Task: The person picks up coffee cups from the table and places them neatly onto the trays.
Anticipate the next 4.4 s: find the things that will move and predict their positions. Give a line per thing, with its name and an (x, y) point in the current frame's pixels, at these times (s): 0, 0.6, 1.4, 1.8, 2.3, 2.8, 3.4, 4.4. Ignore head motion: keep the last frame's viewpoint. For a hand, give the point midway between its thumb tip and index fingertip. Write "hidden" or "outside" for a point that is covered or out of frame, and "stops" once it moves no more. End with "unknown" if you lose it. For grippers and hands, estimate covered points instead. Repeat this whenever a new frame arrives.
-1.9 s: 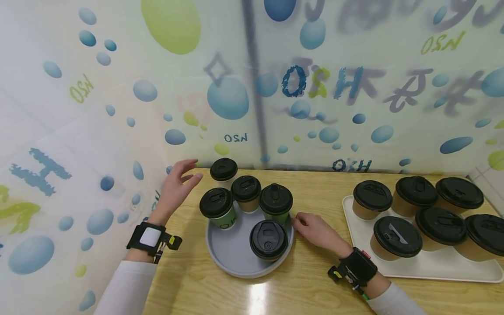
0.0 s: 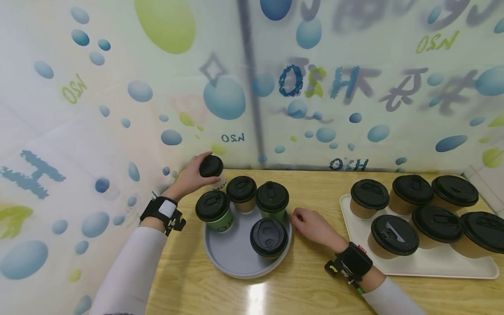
white coffee cup with black lid: (213, 171) (199, 181) (184, 179) (185, 176) (204, 191) (212, 209) (231, 245) (238, 248)
left hand: (211, 165) (196, 175) (178, 170) (179, 168) (200, 185) (212, 207) (237, 243) (242, 248)
right hand: (288, 221) (291, 219) (290, 231) stops

